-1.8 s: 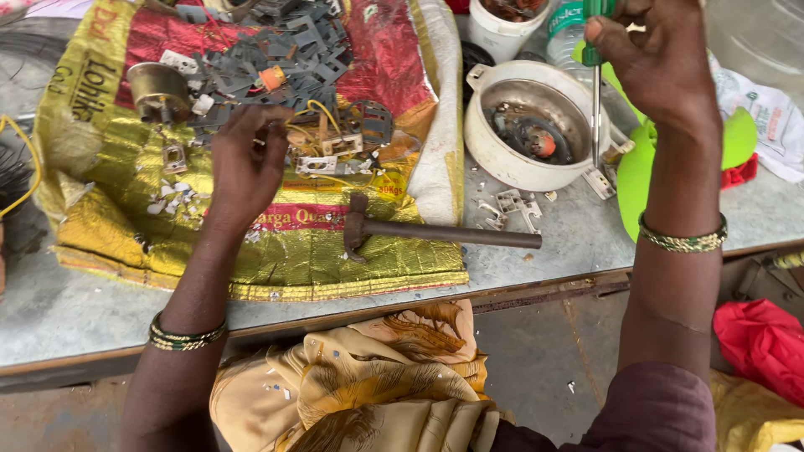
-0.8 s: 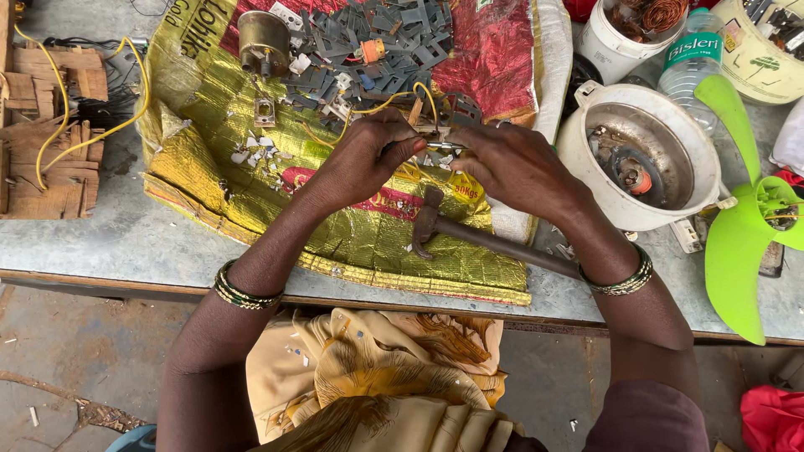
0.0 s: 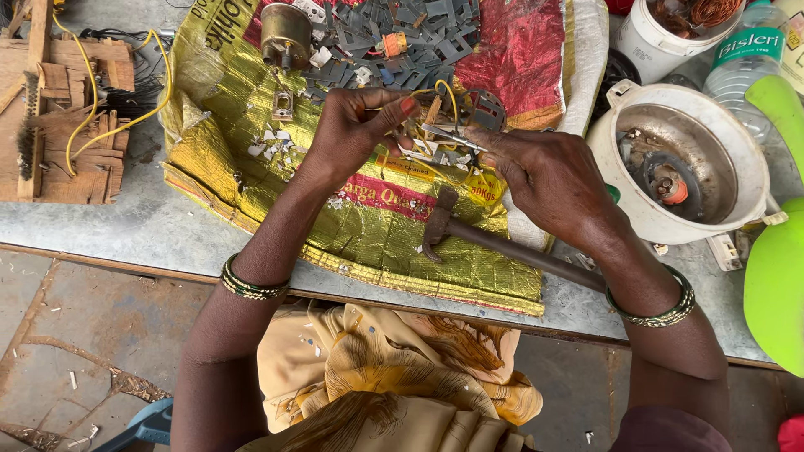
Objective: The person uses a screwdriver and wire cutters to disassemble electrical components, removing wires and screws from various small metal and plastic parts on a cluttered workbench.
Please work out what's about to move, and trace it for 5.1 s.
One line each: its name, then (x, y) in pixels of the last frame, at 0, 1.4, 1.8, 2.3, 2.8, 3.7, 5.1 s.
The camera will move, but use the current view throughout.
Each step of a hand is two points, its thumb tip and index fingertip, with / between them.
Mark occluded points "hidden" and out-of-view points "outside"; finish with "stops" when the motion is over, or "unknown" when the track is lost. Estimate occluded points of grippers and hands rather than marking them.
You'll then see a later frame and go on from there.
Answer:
green-handled screwdriver: (502, 154) (489, 165) (486, 166) (486, 168) (487, 166) (487, 137) (476, 137)
small metal terminal with yellow wire: (410, 119) (400, 142) (399, 141) (405, 141) (409, 143) (377, 114) (374, 116)
left hand: (408, 105)/(417, 104) (398, 103)/(405, 135) (396, 102)/(411, 134) (411, 106)/(411, 145) (425, 128)/(407, 151) (373, 71)/(406, 107) (371, 74)/(403, 109)
right hand: (499, 161)/(468, 126) (480, 165)/(459, 142) (478, 167)/(458, 144) (480, 167)/(460, 146) (461, 166)/(462, 134) (508, 151)/(485, 127) (495, 150)/(482, 124)

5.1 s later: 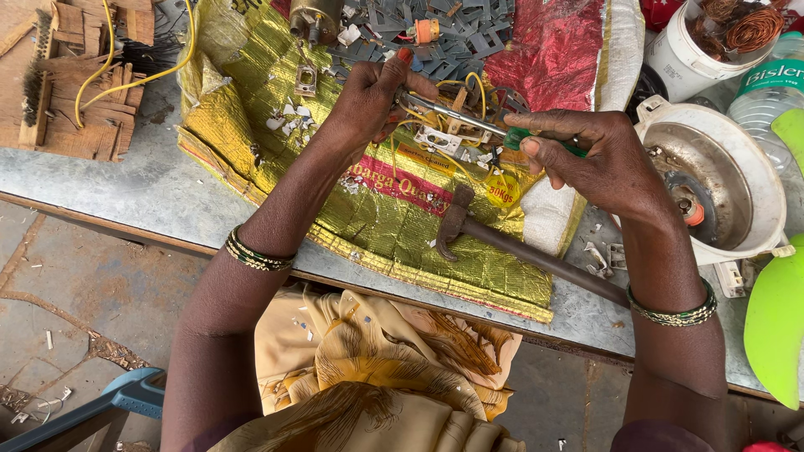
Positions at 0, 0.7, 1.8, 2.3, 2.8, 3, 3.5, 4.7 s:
green-handled screwdriver: (506, 134) (505, 145) (527, 109) (478, 159) (506, 133) (506, 146) (520, 123) (479, 164)
small metal terminal with yellow wire: (401, 100) (408, 106) (399, 100) (445, 129) (462, 126) stops
left hand: (405, 55)/(431, 97) (410, 59)/(425, 95) (395, 50)/(419, 91) (452, 109)/(463, 127) (456, 139)/(457, 136) (448, 132)/(454, 134) stops
right hand: (525, 150)/(514, 121) (524, 154)/(509, 139) (529, 125)/(540, 104) (454, 152)/(456, 144) (480, 131)/(482, 122) (484, 134)/(489, 118) (480, 131)/(486, 128) (485, 142)/(490, 130)

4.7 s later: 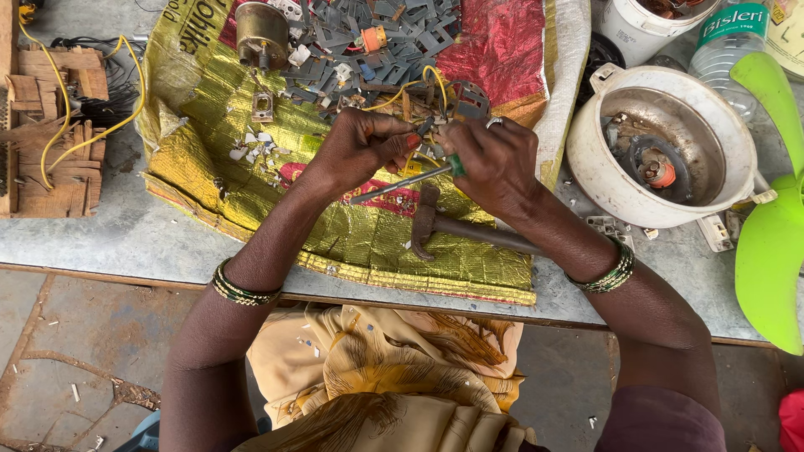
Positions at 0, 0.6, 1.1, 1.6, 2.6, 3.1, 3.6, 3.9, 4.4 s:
green-handled screwdriver: (445, 168) (475, 118) (473, 122) (450, 165) (566, 105) (726, 129) outside (510, 118) (480, 111)
small metal terminal with yellow wire: (423, 129) (423, 130) (422, 134) (427, 142) (402, 143) (406, 131) (400, 128) (413, 131) (410, 116)
left hand: (412, 142)/(418, 139) (412, 144)/(417, 141) (415, 144)/(420, 142) (421, 149)/(429, 147) (407, 132)/(406, 150) (416, 121)/(410, 124) (406, 122)/(410, 119) (411, 126)/(421, 117) (403, 112)/(413, 94)
right hand: (448, 146)/(450, 135) (438, 141)/(445, 143) (439, 141)/(446, 148) (434, 160)/(442, 156) (548, 104)/(553, 100) outside outside (466, 141)/(472, 89) (428, 130)/(434, 136)

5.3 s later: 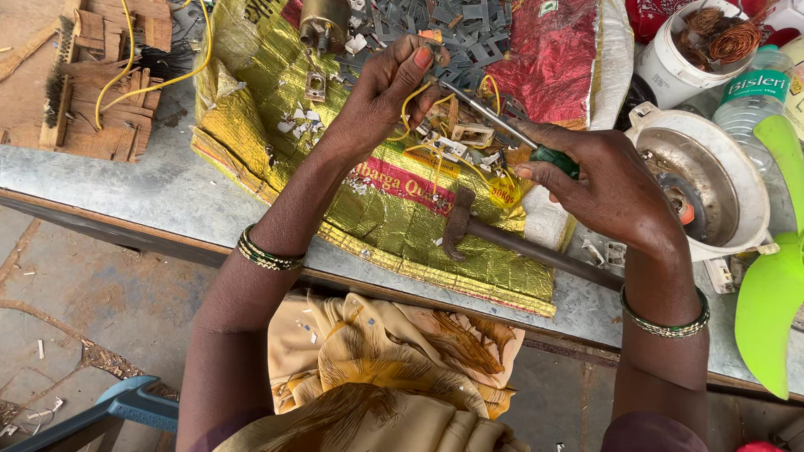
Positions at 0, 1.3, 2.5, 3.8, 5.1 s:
green-handled screwdriver: (530, 146) (520, 142) (532, 131) (486, 171) (525, 138)
small metal terminal with yellow wire: (425, 82) (428, 85) (426, 98) (456, 131) (426, 94)
left hand: (422, 56)/(445, 69) (432, 70)/(441, 58) (426, 72)/(429, 97) (458, 110)/(456, 130) (422, 74)/(425, 94)
right hand: (521, 172)/(512, 122) (511, 154)/(505, 114) (545, 135)/(525, 110) (466, 145)/(473, 138) (531, 155)/(520, 122)

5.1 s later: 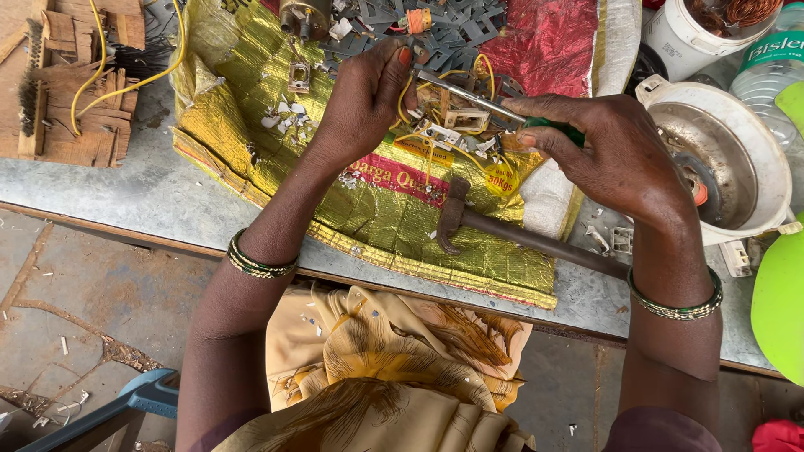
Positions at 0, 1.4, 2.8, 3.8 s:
green-handled screwdriver: (520, 119) (506, 124) (492, 125) (503, 122)
left hand: (408, 53)/(414, 75) (405, 56)/(403, 41) (406, 53)/(409, 71) (396, 61)/(402, 67)
right hand: (527, 138)/(515, 102) (520, 135)/(501, 95) (495, 139)/(485, 110) (509, 140)/(496, 110)

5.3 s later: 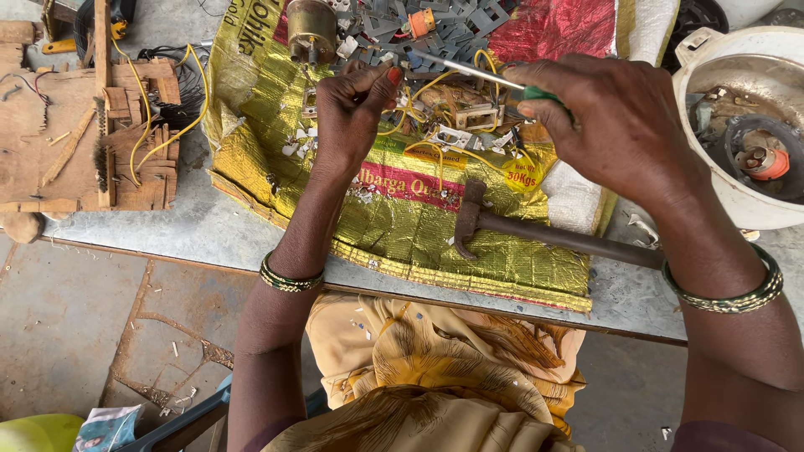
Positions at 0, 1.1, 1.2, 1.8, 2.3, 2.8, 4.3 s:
green-handled screwdriver: (521, 89) (512, 115) (512, 116) (511, 119) (509, 122) (507, 127) (508, 117)
left hand: (398, 74)/(402, 77) (404, 71)/(402, 62) (403, 71)/(404, 61) (400, 73)/(402, 62) (401, 73)/(404, 64) (399, 74)/(399, 60) (393, 64)/(401, 50)
right hand: (529, 106)/(516, 78) (519, 130)/(505, 102) (518, 130)/(505, 103) (522, 132)/(507, 107) (521, 132)/(504, 111) (517, 128)/(500, 113) (523, 128)/(505, 105)

